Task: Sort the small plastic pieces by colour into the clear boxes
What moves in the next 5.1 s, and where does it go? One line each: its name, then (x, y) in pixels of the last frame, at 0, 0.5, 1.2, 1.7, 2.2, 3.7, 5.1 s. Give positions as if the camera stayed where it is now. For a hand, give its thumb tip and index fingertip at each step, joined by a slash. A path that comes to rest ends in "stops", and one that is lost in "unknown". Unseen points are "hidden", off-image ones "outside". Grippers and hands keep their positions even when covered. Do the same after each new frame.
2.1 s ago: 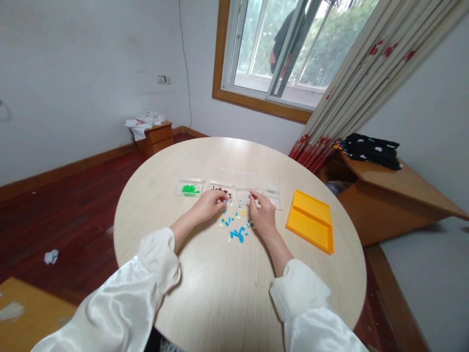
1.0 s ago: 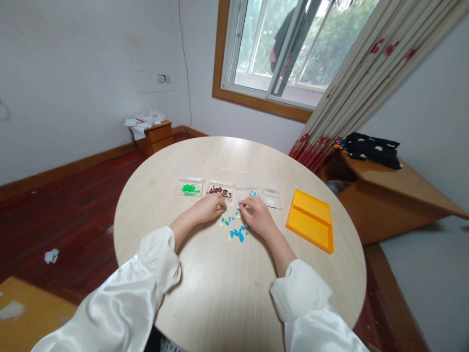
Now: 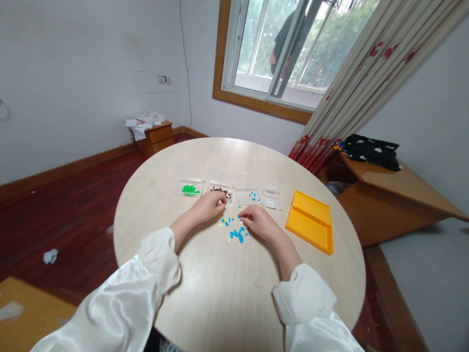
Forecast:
left hand: (221, 205)/(225, 207) (224, 204)/(229, 205) (229, 206)/(230, 209) (234, 211)/(232, 206) (227, 206)/(229, 205) (222, 219)/(225, 220) (231, 219)/(231, 219)
right hand: (242, 218)/(237, 218) (242, 210)/(239, 213) (240, 206)/(236, 202) (233, 210)/(231, 211) (260, 196)/(259, 192) stops

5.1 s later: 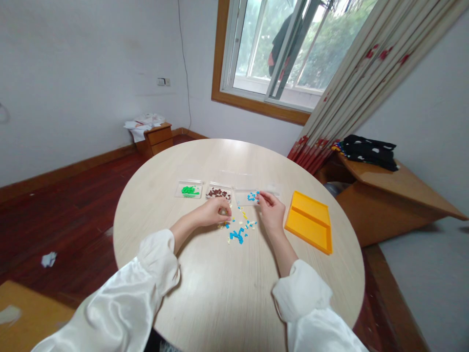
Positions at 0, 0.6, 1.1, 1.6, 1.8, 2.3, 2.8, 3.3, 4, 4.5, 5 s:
small blue plastic piece: (227, 226) (227, 226) (228, 216) (230, 212) (230, 210) (232, 210) (249, 197) hidden hidden hidden hidden
left hand: (230, 220)/(230, 220) (226, 226)/(229, 225) (226, 217)/(228, 218) (228, 215)/(229, 216) (228, 212)/(231, 214) (228, 208)/(231, 210) (233, 213)/(235, 212) (236, 237)/(239, 234) (232, 231)/(238, 233) (230, 228)/(235, 232) (230, 219)/(234, 222)
right hand: (258, 195)/(258, 192) (235, 222)/(232, 223) (239, 212)/(235, 215) (254, 200)/(250, 196) (256, 199)/(250, 194) (233, 210)/(229, 211) (250, 199)/(249, 200) (248, 202)/(243, 201) (242, 231)/(240, 232) (249, 202)/(251, 204) (253, 197)/(253, 192)

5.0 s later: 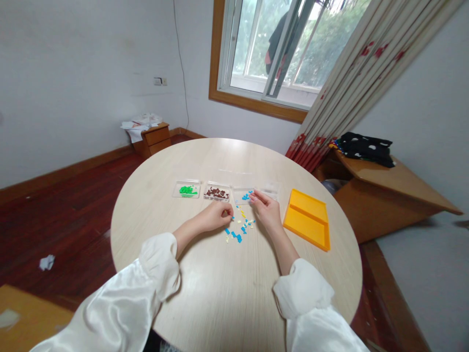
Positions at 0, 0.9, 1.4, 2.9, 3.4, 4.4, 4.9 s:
bunch of blue plastic pieces: hidden hidden hidden (234, 232) (233, 231) (233, 217) (232, 217)
bunch of blue plastic pieces: hidden hidden (239, 237) (239, 237) (239, 236) (240, 233) (243, 208)
left hand: (228, 218)/(232, 221) (230, 227)/(233, 227) (226, 228)/(230, 229) (234, 237)/(237, 236) (228, 230)/(233, 234) (233, 220)/(235, 221) (230, 218)/(232, 219)
right hand: (251, 196)/(251, 191) (252, 197)/(251, 196) (243, 201)/(242, 198) (239, 229)/(239, 227) (241, 240)/(237, 239) (240, 239)/(238, 236) (242, 213)/(242, 214)

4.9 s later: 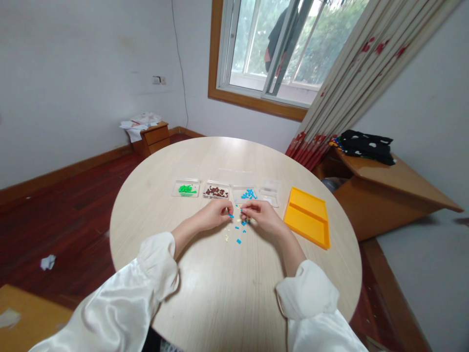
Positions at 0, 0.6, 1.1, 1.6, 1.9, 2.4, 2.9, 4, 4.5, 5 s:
bunch of blue plastic pieces: (231, 216) (231, 214) (230, 210) (249, 196) hidden hidden hidden hidden hidden hidden
bunch of blue plastic pieces: (242, 206) (244, 196) hidden hidden hidden hidden hidden hidden hidden hidden
left hand: (229, 217)/(231, 218) (230, 217)/(232, 217) (230, 214)/(227, 216) (233, 217)/(232, 220) (237, 226)/(239, 227) (233, 227)/(237, 230) (236, 224)/(237, 227) (231, 215)/(232, 216) (233, 211)/(230, 213) (231, 208)/(225, 211)
right hand: (241, 211)/(241, 212) (251, 193)/(251, 190) (228, 214)/(227, 210) (252, 191)/(253, 188) (241, 215)/(242, 215) (245, 223)/(243, 225) (245, 222)/(243, 224) (244, 200)/(242, 197) (235, 208)/(234, 209) (253, 193)/(249, 191)

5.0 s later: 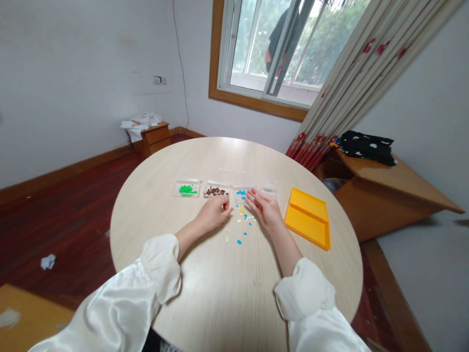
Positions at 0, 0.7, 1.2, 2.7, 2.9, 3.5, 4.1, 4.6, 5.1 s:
right hand: (253, 193)/(250, 192) (236, 211)/(230, 211) (248, 200)/(243, 198) (258, 218)/(252, 216) (256, 219)/(253, 221) (253, 208)/(252, 207) (248, 210)/(247, 211) (250, 220)/(241, 218) (250, 222)/(242, 221)

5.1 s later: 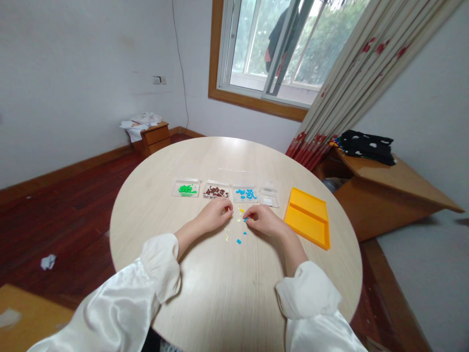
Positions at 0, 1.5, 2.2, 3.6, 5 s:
small blue plastic piece: (245, 219) (251, 200) hidden hidden hidden
small blue plastic piece: (245, 233) (245, 233) (245, 233) hidden (239, 214)
small blue plastic piece: hidden (255, 226) (255, 226) (255, 202) hidden
left hand: (231, 211)/(232, 214) (232, 210)/(231, 213) (232, 211)/(231, 214) (243, 233)/(246, 237) (240, 216)/(238, 218)
right hand: (249, 221)/(242, 220) (249, 201)/(250, 201) (259, 190)/(257, 188) (253, 202)/(255, 203) (252, 195)/(254, 195)

